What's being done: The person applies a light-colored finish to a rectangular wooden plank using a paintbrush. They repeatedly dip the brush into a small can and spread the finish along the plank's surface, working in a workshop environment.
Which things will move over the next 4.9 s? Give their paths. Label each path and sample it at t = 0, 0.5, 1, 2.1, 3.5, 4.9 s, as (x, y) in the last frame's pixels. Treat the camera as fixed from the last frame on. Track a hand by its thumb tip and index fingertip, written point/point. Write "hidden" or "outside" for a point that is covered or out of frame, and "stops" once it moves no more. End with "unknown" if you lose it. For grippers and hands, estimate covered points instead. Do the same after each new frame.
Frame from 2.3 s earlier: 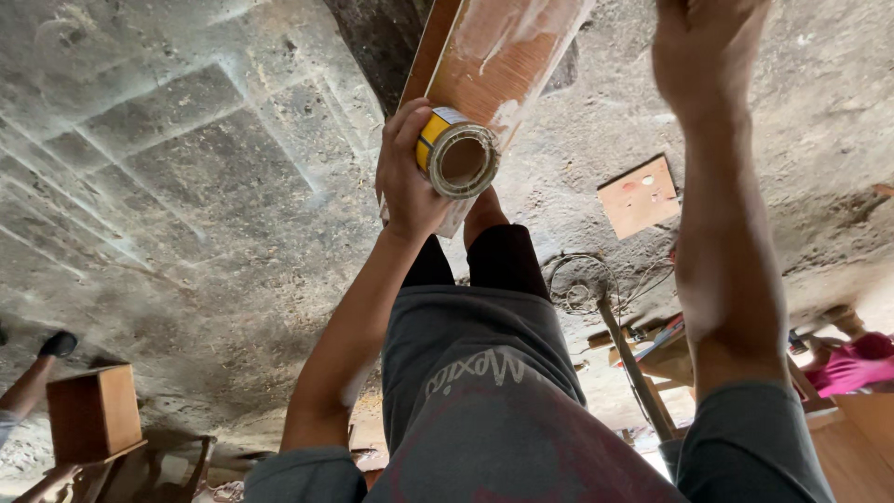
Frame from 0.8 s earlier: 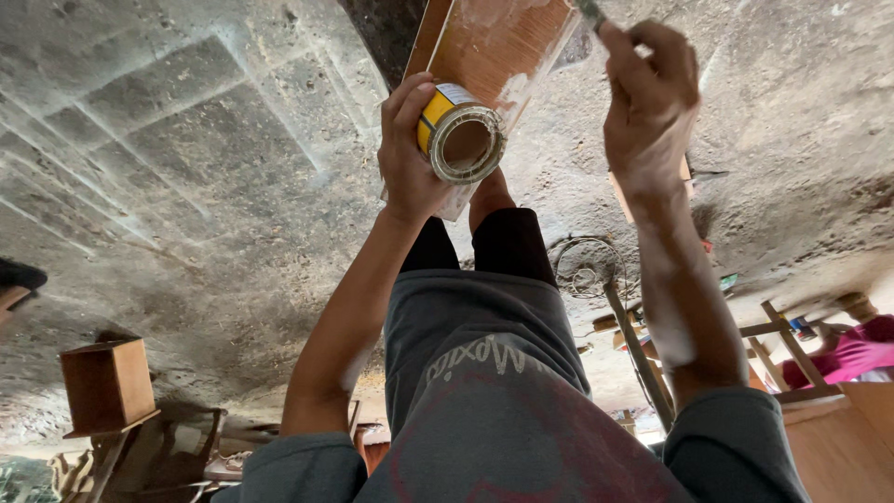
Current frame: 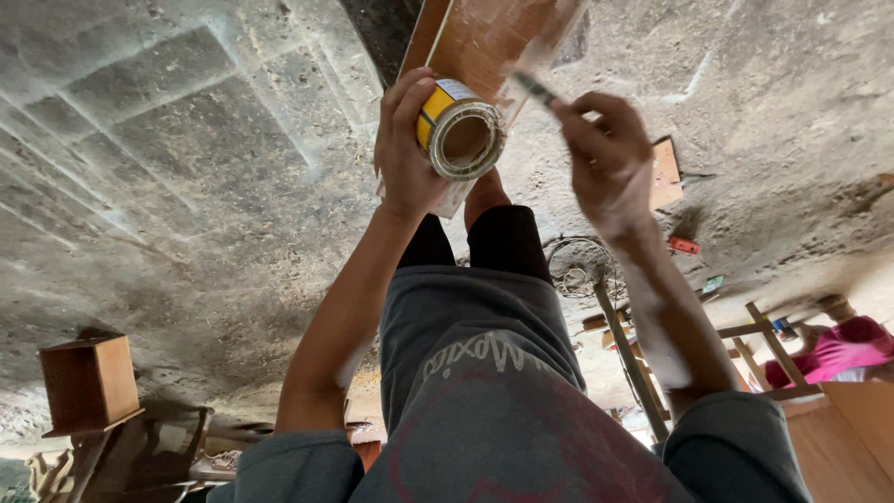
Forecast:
black-handled putty knife: (545, 95) (557, 66) (571, 33) (569, 17) (528, 81) hidden
right hand: (565, 112)/(557, 103) (622, 48)/(598, 29) (595, 65)/(585, 51) (584, 61)/(564, 50) (571, 74)/(557, 71) unknown

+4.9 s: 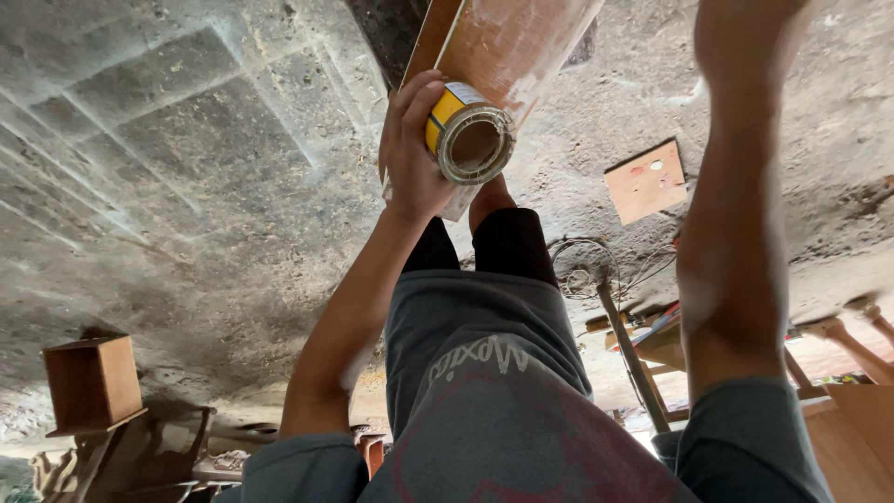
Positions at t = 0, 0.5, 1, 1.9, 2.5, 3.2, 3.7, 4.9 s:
small yellow can of wood filler: (468, 136) (468, 132) (469, 135) (394, 156) (430, 158) (433, 160) (456, 275) (113, 433)
black-handled putty knife: hidden (650, 10) (605, 55) (545, 115) (558, 131) (557, 113) (577, 340) outside
left hand: (499, 143)/(438, 88) (500, 143)/(436, 88) (502, 140)/(437, 85) (450, 183)/(374, 111) (475, 186)/(409, 113) (475, 184)/(410, 113) (498, 284)/(428, 242) (199, 426)/(32, 436)

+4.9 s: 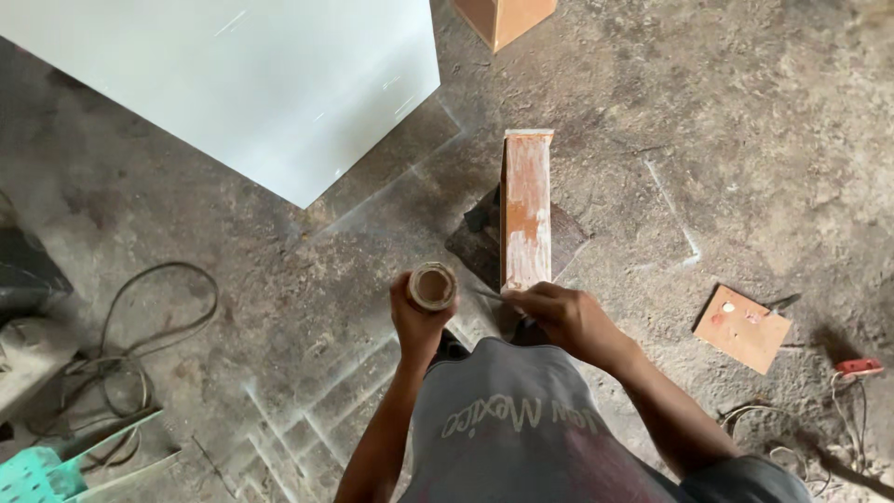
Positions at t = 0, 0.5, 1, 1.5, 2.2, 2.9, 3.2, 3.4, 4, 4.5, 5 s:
small yellow can of wood filler: (432, 286) (452, 274) (479, 277) (434, 274) (371, 223) (393, 106) (390, 50) (396, 18) (462, 38) (522, 50) (540, 34)
black-handled putty knife: (503, 298) (542, 282) (516, 274) (460, 282) (441, 220) (435, 105) (412, 46) (437, 43) (466, 36) (548, 114) (537, 16)
left hand: (458, 295)/(415, 270) (476, 286)/(435, 251) (492, 288)/(459, 248) (444, 289)/(417, 243) (390, 244)/(363, 200) (405, 128)/(391, 83) (390, 75)/(395, 27) (390, 42)/(408, 9) (446, 67)/(477, 15) (495, 54)/(534, 55) (514, 48)/(568, 30)
right hand: (521, 319)/(501, 299) (560, 298)/(549, 284) (551, 269)/(539, 265) (467, 274)/(484, 290) (446, 224)/(444, 222) (443, 118)/(440, 106) (426, 62)/(428, 48) (437, 51)/(442, 43) (469, 53)/(478, 49) (538, 116)/(543, 117) (516, 24)/(535, 20)

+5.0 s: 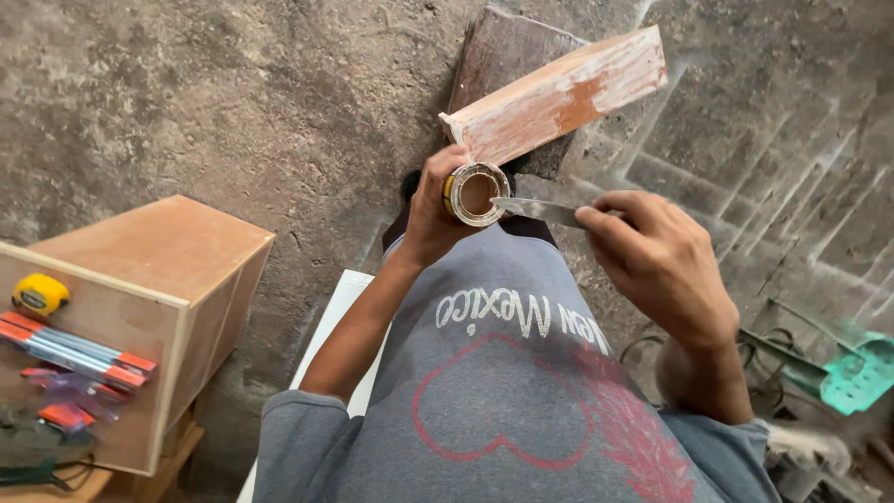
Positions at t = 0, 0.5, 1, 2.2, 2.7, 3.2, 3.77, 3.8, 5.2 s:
small yellow can of wood filler: (475, 194) (466, 201) (462, 204) (570, 102) (560, 109) (534, 110) (533, 113) (532, 114) (526, 126)
black-handled putty knife: (556, 214) (507, 215) (491, 214) (636, 135) (613, 113) (618, 116) (594, 115) (592, 118) (605, 104)
left hand: (498, 215)/(465, 160) (480, 222)/(452, 168) (478, 221)/(449, 166) (570, 128)/(570, 67) (561, 136)/(559, 75) (539, 135)/(532, 78) (540, 139)/(531, 81) (540, 139)/(531, 81) (537, 155)/(523, 93)
right hand: (593, 235)/(587, 214) (537, 246)/(528, 227) (513, 236)/(509, 222) (643, 152)/(652, 137) (621, 134)/(626, 119) (615, 135)/(620, 115) (601, 133)/(605, 116) (603, 133)/(606, 115) (610, 128)/(613, 106)

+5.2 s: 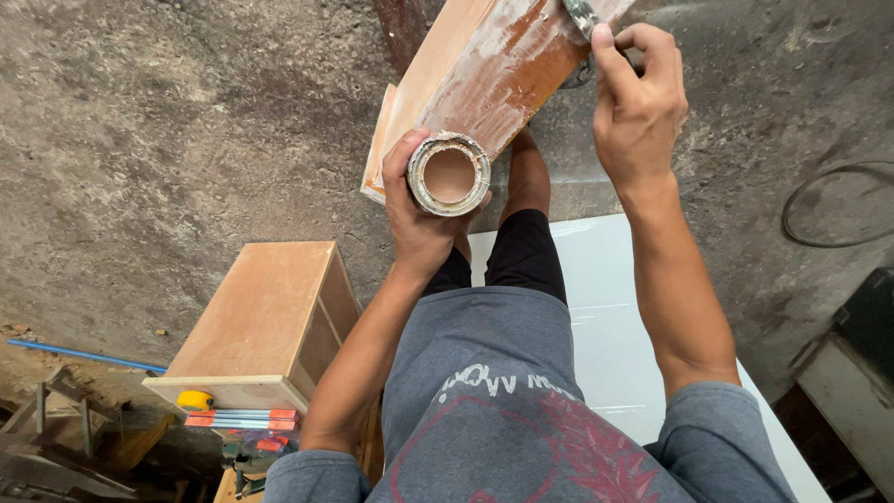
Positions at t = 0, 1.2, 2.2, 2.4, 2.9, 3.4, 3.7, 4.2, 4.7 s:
black-handled putty knife: (588, 24) (597, 26) (564, 95) (558, 108) (599, 71) (607, 52) (567, 70) (547, 80) (521, 107)
left hand: (491, 197)/(415, 135) (480, 201)/(405, 143) (495, 195)/(427, 132) (497, 191)/(429, 127) (499, 189)/(435, 125) (500, 196)/(434, 128) (495, 197)/(425, 130) (485, 199)/(415, 135) (481, 202)/(410, 138)
right hand: (617, 60)/(603, 29) (603, 68)/(588, 37) (643, 62)/(626, 38) (597, 121)/(584, 103) (615, 84)/(616, 68) (620, 78)/(610, 50) (587, 110)/(576, 77) (575, 119)/(558, 83) (557, 132)/(541, 103)

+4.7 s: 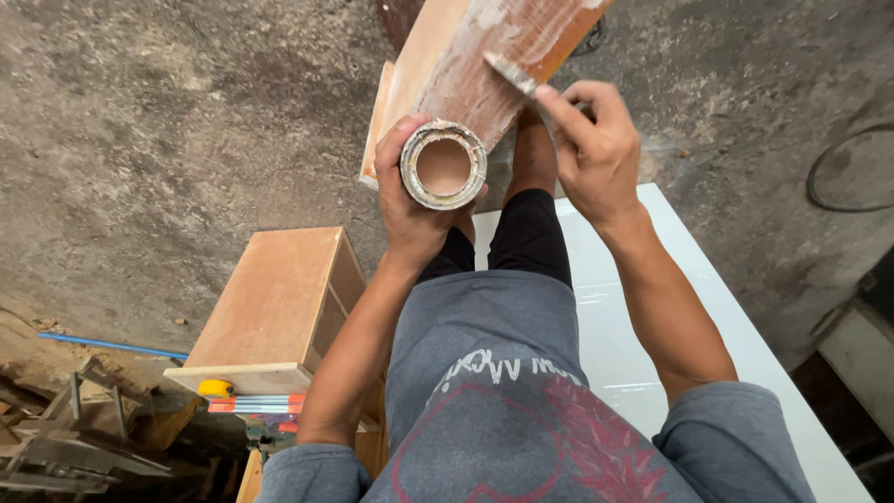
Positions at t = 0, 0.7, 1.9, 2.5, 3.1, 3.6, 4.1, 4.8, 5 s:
small yellow can of wood filler: (443, 165) (435, 172) (404, 352) (406, 383) (386, 387) (351, 398) (383, 415) (420, 450) (429, 445)
black-handled putty knife: (528, 85) (530, 81) (469, 405) (484, 462) (503, 481) outside outside outside outside
left hand: (488, 190)/(409, 126) (483, 194)/(401, 132) (458, 350)/(348, 359) (459, 377)/(342, 393) (441, 387)/(328, 384) (415, 397)/(299, 402) (436, 410)/(332, 423) (459, 428)/(364, 473) (467, 425)/(374, 464)
right hand: (567, 111)/(550, 80) (573, 99)/(549, 71) (555, 430)/(476, 427) (538, 489)/(503, 474) outside outside outside outside outside

